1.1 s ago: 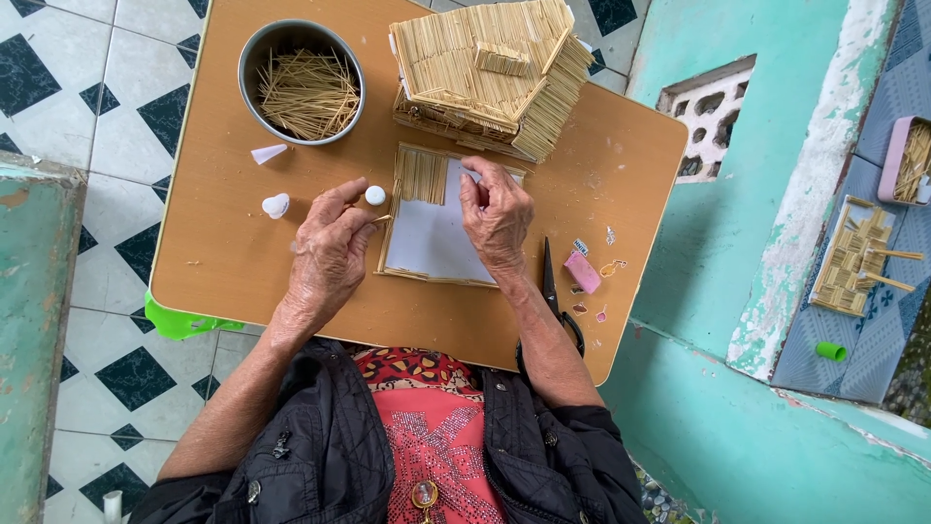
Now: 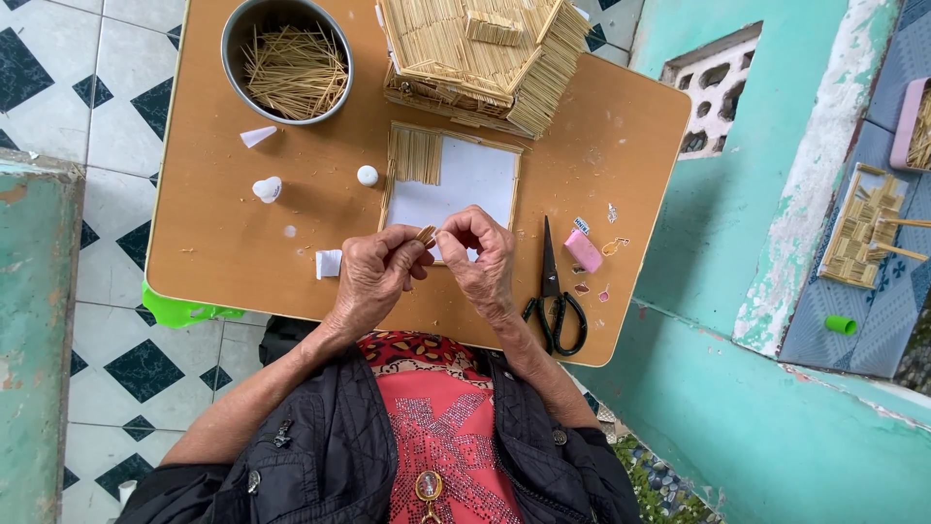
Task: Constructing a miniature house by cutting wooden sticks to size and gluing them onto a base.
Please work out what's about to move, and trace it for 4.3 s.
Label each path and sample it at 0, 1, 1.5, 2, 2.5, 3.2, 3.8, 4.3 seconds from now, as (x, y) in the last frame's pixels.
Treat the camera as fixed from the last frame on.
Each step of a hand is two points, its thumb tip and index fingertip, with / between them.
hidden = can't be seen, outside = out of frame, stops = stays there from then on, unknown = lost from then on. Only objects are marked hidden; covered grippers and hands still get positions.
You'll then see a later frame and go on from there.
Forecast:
small bunch of wooden sticks: (426, 234) (444, 243) (436, 230) (433, 232) (428, 232) stops
thin wooden stick: hidden (446, 267) (468, 199) (446, 164) stops
right hand: (438, 229)/(441, 234) (450, 267)/(462, 276) (475, 220)/(478, 236) (451, 188)/(462, 204) (445, 180)/(458, 195) (464, 177)/(456, 177) (456, 177)/(442, 163) (457, 176)/(445, 160)

